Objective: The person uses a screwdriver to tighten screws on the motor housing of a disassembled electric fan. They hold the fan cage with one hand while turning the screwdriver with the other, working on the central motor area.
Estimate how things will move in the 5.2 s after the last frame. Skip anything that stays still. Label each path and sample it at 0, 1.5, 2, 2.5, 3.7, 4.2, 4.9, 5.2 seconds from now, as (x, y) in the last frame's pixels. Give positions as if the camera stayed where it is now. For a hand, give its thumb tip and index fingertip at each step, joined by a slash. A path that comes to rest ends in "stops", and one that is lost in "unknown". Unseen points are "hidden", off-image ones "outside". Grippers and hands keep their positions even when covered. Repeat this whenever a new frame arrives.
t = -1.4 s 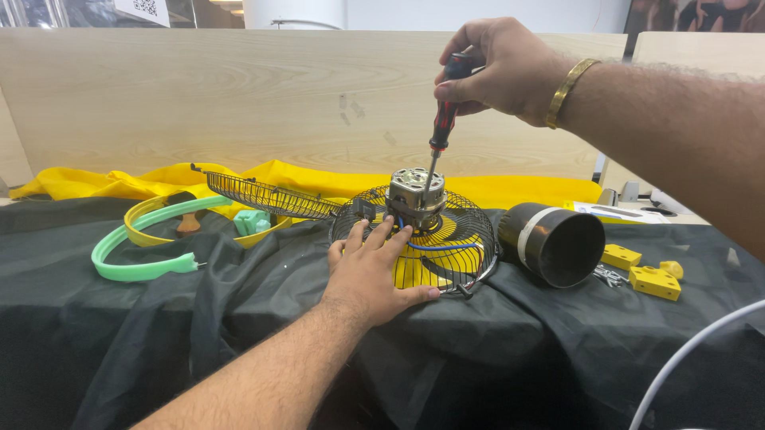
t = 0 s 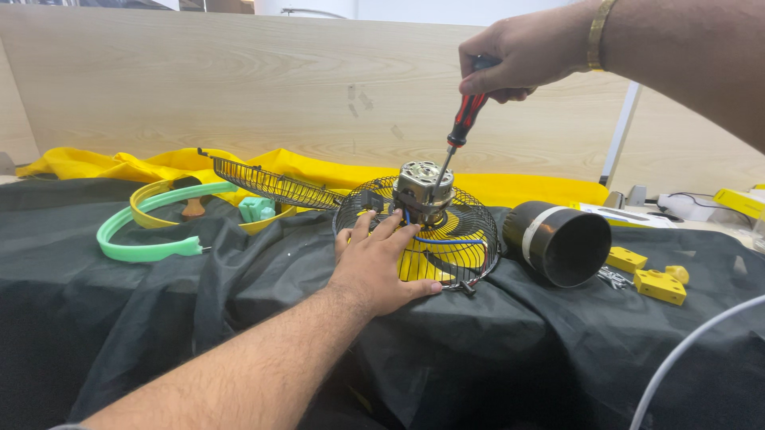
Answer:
right hand: (466, 92)/(486, 97) (456, 156)/(476, 118) (461, 156)/(471, 116) (477, 147)/(482, 115) (473, 142)/(467, 125) (454, 59)/(462, 59) (460, 65)/(466, 58) (461, 68)/(467, 60)

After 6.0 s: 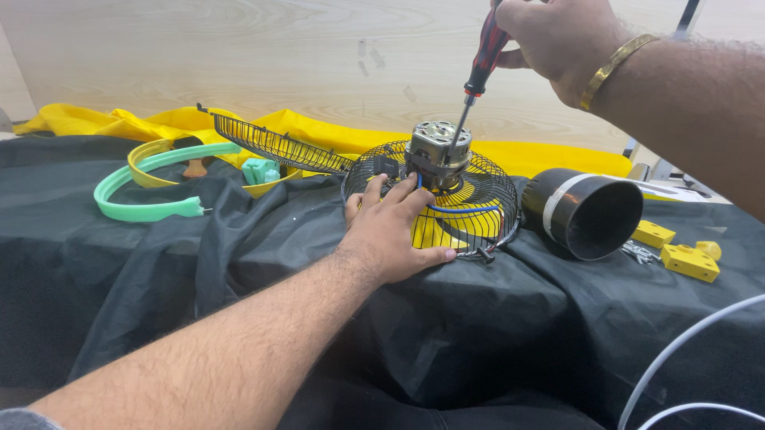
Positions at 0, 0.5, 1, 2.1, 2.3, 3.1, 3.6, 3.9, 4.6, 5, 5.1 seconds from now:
red and black screwdriver: (478, 79) (476, 78) (477, 80) (471, 80) (473, 81) (483, 83) (500, 89) (500, 90) (492, 85) stops
right hand: (497, 17)/(491, 14) (494, 10)/(497, 9) (490, 9)/(490, 7) (478, 12)/(482, 4) (486, 21)/(493, 3) (500, 35)/outside (514, 38)/(551, 9) (515, 36)/(550, 8) (503, 33)/outside (505, 28)/outside (507, 35)/(546, 4)

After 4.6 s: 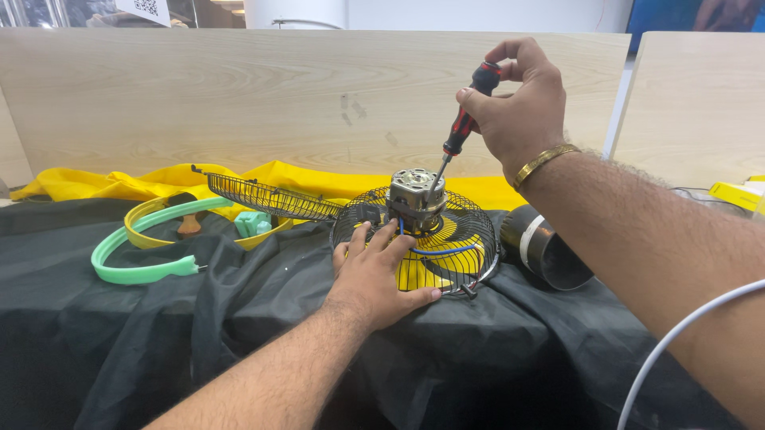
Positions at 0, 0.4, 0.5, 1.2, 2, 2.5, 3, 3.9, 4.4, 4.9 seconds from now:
red and black screwdriver: (458, 135) (459, 137) (458, 138) (455, 135) (451, 133) (452, 131) (429, 137) (431, 134) (401, 125) (390, 133)
left hand: (437, 298)/(407, 239) (438, 298)/(408, 240) (437, 298)/(408, 241) (437, 299)/(409, 241) (437, 298)/(408, 240) (441, 281)/(404, 222) (476, 54)/(483, 28) (437, 77)/(442, 59) (403, 67)/(398, 49) (388, 74)/(392, 48)
right hand: (461, 92)/(484, 64) (463, 87)/(493, 62) (466, 92)/(495, 66) (462, 86)/(487, 60) (449, 93)/(479, 61) (456, 95)/(477, 54) (422, 115)/(444, 75) (462, 244)/(494, 225) (477, 229)/(489, 243) (479, 250)/(478, 258)

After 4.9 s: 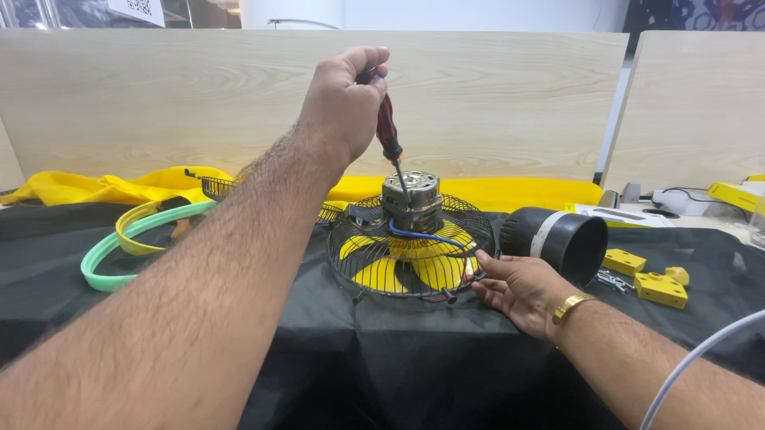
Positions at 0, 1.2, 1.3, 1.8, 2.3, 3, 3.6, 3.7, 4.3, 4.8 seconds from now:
red and black screwdriver: (387, 135) (373, 143) (374, 143) (385, 134) (381, 136) (369, 141) (372, 136) stops
left hand: (384, 75)/(388, 49) (379, 63)/(361, 76) (377, 61)/(357, 65) (386, 65)/(375, 67) (384, 56)/(360, 65) (376, 61)/(350, 74) (345, 58)/(358, 58) (365, 64)/(360, 62) (394, 68)/(371, 81) (360, 65)/(370, 62)
right hand: (479, 253)/(479, 261) (469, 276)/(503, 242) stops

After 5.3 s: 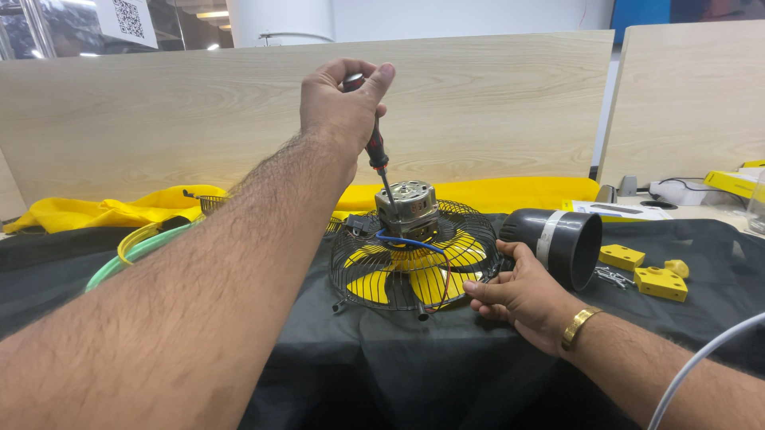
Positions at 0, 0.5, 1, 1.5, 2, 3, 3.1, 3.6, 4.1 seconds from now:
red and black screwdriver: (375, 147) (377, 146) (377, 151) (381, 144) (362, 152) (365, 148) (366, 148) (347, 168) (345, 160)
left hand: (390, 72)/(380, 83) (363, 75)/(375, 72) (393, 76)/(377, 98) (370, 74)/(378, 80) (326, 74)/(343, 82) (349, 85)/(352, 82) (354, 81)/(344, 85) (328, 82)/(304, 109) (315, 103)/(317, 103)
right hand: (465, 282)/(500, 246) (468, 283)/(501, 248) (466, 284)/(498, 247) (464, 283)/(499, 248) (467, 283)/(500, 247) (464, 285)/(479, 243) stops

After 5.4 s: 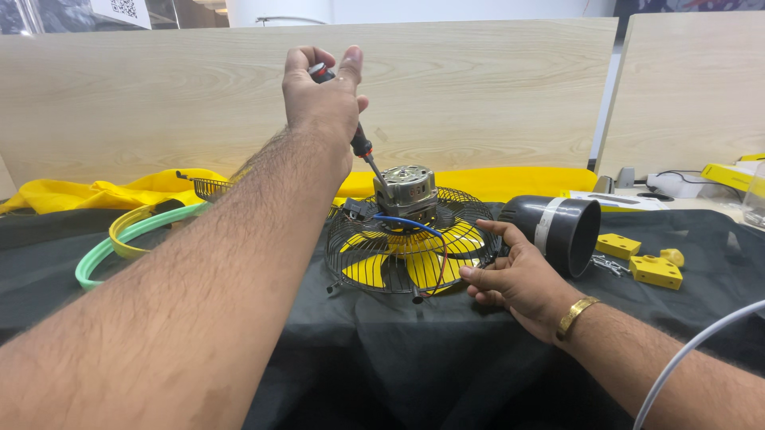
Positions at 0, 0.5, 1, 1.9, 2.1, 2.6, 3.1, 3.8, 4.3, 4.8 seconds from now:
red and black screwdriver: (357, 136) (370, 129) (361, 133) (365, 133) (365, 132) (377, 148) (421, 185) (494, 255) (491, 260) (489, 260)
left hand: (360, 51)/(336, 64) (365, 56)/(354, 62) (329, 37)/(339, 61) (337, 51)/(348, 55) (364, 68)/(333, 67) (385, 121)/(387, 94) (429, 161)/(396, 151) (505, 305)/(472, 206) (402, 220)/(382, 220) (412, 238)/(386, 223)
right hand: (461, 268)/(478, 228) (460, 267)/(478, 228) (461, 268)/(479, 229) (460, 268)/(478, 227) (461, 267)/(479, 227) (463, 267)/(479, 227) (459, 259)/(492, 214) (478, 260)/(479, 259) (469, 273)/(474, 269) (463, 272)/(472, 270)

